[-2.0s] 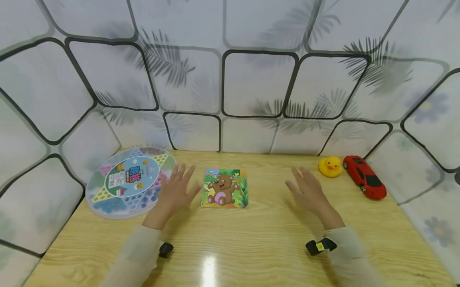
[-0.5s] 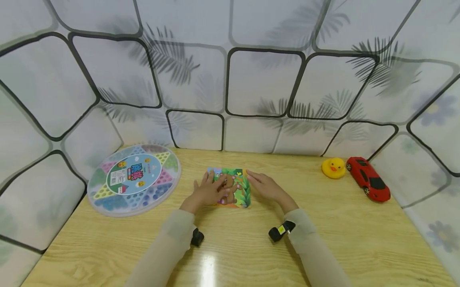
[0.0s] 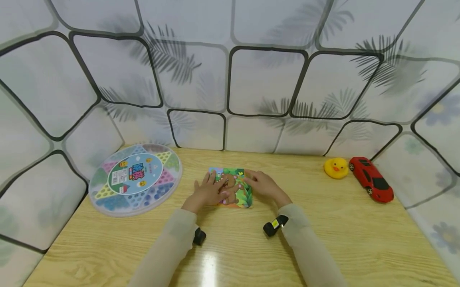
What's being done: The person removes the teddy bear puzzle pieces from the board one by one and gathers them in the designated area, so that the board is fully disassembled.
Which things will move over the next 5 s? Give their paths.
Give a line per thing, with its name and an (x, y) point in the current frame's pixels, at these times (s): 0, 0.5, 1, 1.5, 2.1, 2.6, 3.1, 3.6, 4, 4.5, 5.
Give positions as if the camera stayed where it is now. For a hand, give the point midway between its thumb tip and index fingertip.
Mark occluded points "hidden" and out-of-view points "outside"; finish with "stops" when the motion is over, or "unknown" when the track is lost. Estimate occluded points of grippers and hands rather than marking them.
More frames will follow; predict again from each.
green puzzle piece with small bird: (242, 175) (242, 175) (243, 175) (242, 175) (242, 173) (243, 174) (258, 171) (264, 170) stops
right hand: (243, 174) (242, 177) (243, 177) (243, 176) (241, 174) (245, 171) (260, 169) (266, 167) (265, 167) (266, 166) (264, 170)

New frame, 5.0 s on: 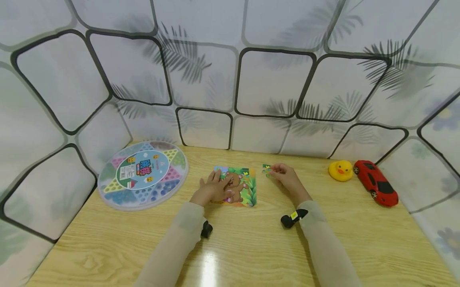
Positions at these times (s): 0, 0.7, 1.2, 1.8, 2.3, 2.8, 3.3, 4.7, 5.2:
right hand: (269, 170) (252, 174) (240, 176) (240, 178) (240, 178) (240, 177) (241, 175) stops

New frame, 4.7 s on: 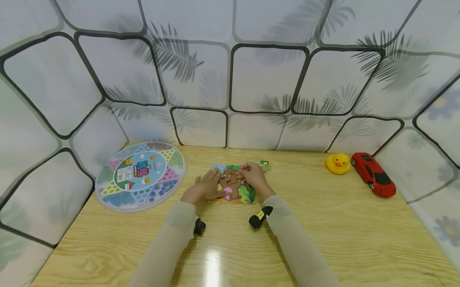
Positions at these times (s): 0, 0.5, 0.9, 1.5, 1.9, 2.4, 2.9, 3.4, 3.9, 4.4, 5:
brown and green bear-head puzzle piece: (233, 171) (233, 170) (241, 170) (267, 166) (282, 167) stops
right hand: (239, 171) (240, 170) (247, 168) (275, 164) (288, 165) (288, 165) (289, 165) (290, 165) (286, 167) (268, 169) (241, 171)

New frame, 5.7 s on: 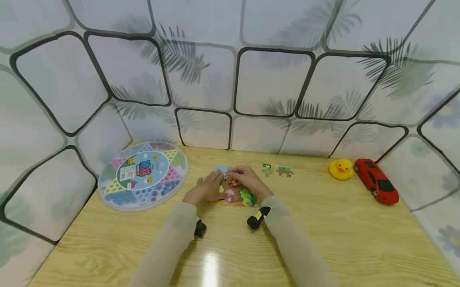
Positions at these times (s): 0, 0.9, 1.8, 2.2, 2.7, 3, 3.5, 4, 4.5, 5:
blue and green corner puzzle piece: (223, 172) (223, 173) (222, 174) (223, 173) (223, 173) (225, 172) (231, 170) (255, 170) (283, 168) (300, 169)
right hand: (229, 173) (229, 172) (228, 170) (227, 170) (229, 170) (231, 168) (236, 167) (260, 167) (290, 165) (306, 167)

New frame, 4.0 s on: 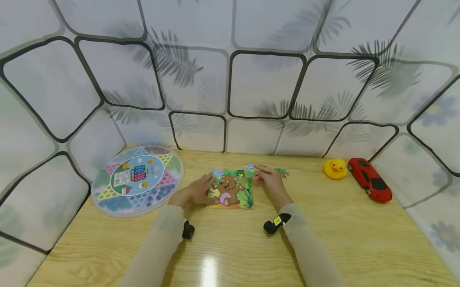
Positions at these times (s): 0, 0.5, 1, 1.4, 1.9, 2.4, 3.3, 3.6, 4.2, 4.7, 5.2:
blue and green corner puzzle piece: (250, 171) (278, 169) (295, 170) stops
right hand: (255, 168) (285, 165) (301, 167) (302, 169) (302, 169) (303, 170) (295, 171) (286, 174) (265, 178) (249, 184) (246, 185)

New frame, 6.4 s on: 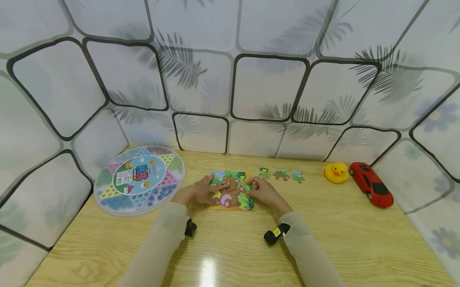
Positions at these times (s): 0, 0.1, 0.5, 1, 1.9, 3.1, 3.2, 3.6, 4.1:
puzzle piece with bear paw and leaves: (244, 189) (244, 189) (244, 188) (244, 186) (251, 187) (311, 182) stops
right hand: (246, 188) (246, 188) (246, 188) (247, 185) (257, 183) (316, 178) (318, 178) (320, 180) (322, 181)

